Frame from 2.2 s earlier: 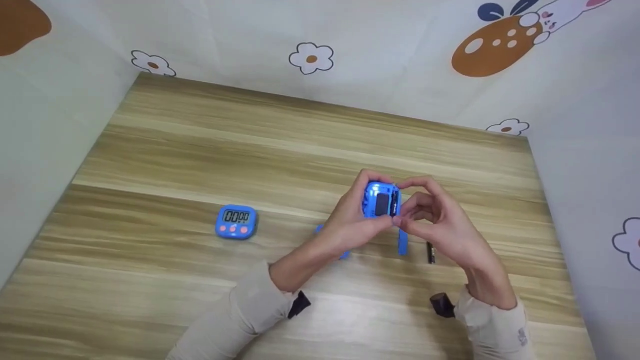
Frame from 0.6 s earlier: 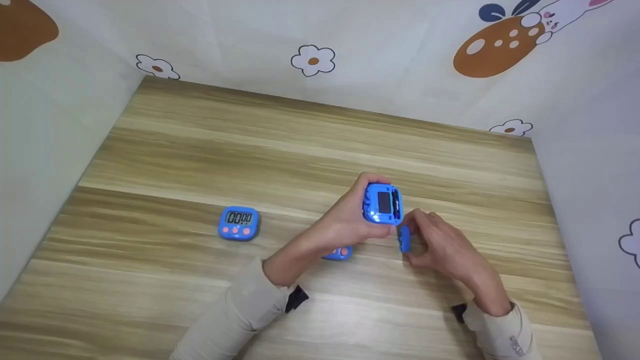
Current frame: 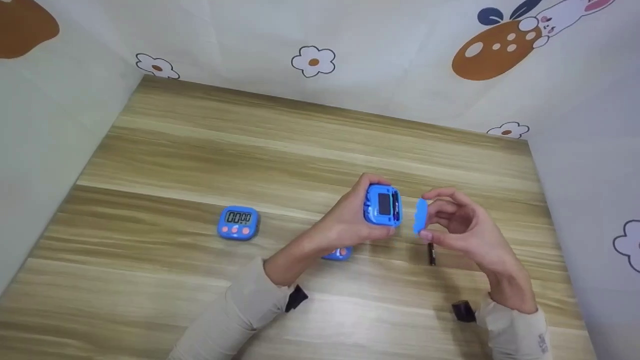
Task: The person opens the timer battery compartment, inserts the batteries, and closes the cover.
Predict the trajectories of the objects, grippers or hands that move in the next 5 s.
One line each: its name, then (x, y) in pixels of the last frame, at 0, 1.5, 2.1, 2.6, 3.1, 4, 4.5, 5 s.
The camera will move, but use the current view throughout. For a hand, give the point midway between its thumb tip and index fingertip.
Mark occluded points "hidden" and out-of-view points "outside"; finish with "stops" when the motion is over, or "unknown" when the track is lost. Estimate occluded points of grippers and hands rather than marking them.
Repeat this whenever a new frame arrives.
blue digital timer: (382, 205) (389, 211) (389, 203) (396, 208) (400, 209) (395, 210) (398, 208) (399, 205)
blue battery cover: (421, 216) (402, 214) (404, 205) (410, 209) (414, 211) (405, 211) hidden hidden
left hand: (390, 210) (393, 217) (393, 208) (398, 214) (402, 215) (395, 215) (395, 214) (391, 210)
right hand: (418, 221) (402, 218) (409, 211) (418, 215) (419, 217) (408, 216) (402, 211) (397, 214)

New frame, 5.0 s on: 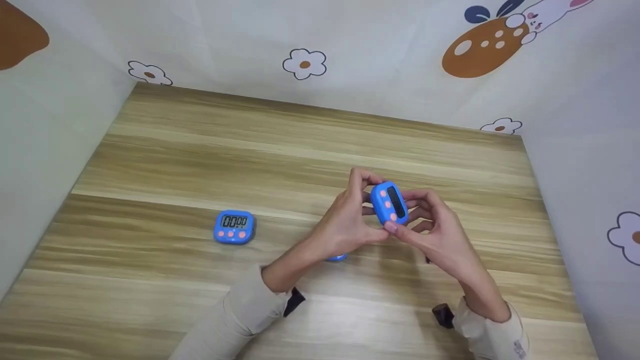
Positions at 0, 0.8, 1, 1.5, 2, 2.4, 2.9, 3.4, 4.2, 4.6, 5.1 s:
blue digital timer: (389, 204) (393, 204) (384, 206) (290, 230) (279, 237) (282, 231) stops
blue digital timer: (336, 256) (336, 256) (336, 256) (336, 256) (336, 256) (336, 256) (325, 245) (366, 222) (385, 206) (381, 197) (387, 198)
left hand: (384, 209) (381, 206) (373, 208) (287, 232) (280, 239) (287, 237) (321, 248) (359, 225) (386, 214) (388, 204) (382, 204)
right hand: (391, 213) (402, 212) (391, 213) (301, 233) (293, 240) (297, 240) (337, 249) (374, 229) (384, 213) (393, 208) (403, 205)

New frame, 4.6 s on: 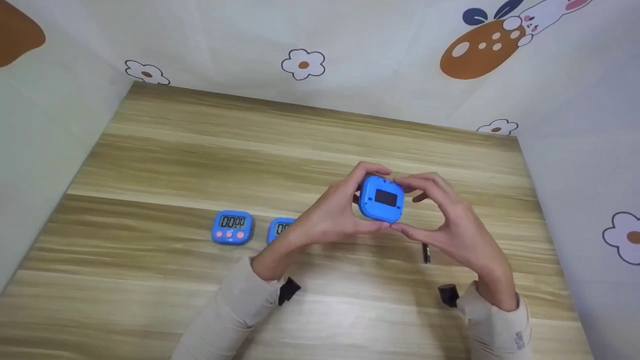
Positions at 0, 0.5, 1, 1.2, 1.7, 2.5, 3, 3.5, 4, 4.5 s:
blue digital timer: (381, 198) (387, 198) (378, 198) (380, 200) (380, 206) (378, 207) (380, 210) (379, 211) (373, 196) (375, 199)
blue battery cover: (380, 212) (390, 210) (392, 203) (395, 203) (396, 207) (393, 208) (397, 213) (400, 214) (409, 217) (411, 233)
right hand: (392, 209) (402, 205) (387, 208) (388, 209) (388, 213) (386, 216) (389, 218) (398, 219) (406, 221) (408, 238)

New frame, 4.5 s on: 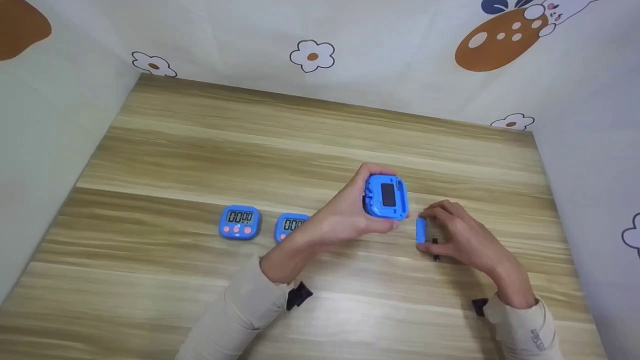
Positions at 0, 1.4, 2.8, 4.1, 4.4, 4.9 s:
blue digital timer: (386, 197) (390, 204) (384, 194) (390, 206) (394, 211) (394, 210)
blue battery cover: (421, 231) (421, 229) (421, 229) (423, 218) (415, 215) (412, 213)
black AAA battery: (436, 250) (408, 207) (400, 196) (405, 207) (409, 212) hidden
left hand: (393, 201) (399, 210) (393, 198) (396, 211) (401, 216) (400, 215)
right hand: (418, 235) (408, 215) (416, 218) (419, 224) (412, 222) (410, 219)

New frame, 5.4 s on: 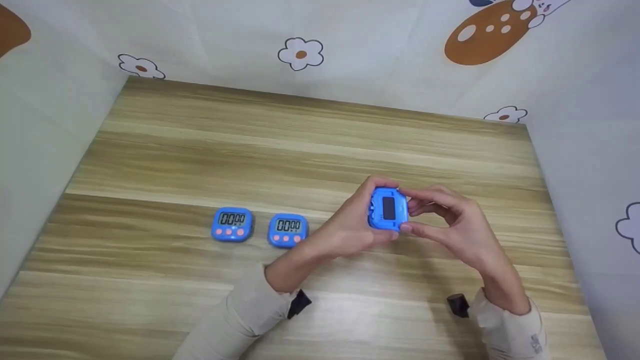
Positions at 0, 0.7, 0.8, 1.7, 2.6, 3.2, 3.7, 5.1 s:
left hand: (394, 213) (397, 205) (395, 199) (394, 203) (390, 206) (390, 203) (392, 197) (380, 203)
right hand: (403, 215) (406, 212) (405, 208) (401, 223) (391, 219) (384, 218) (393, 215) (407, 208)

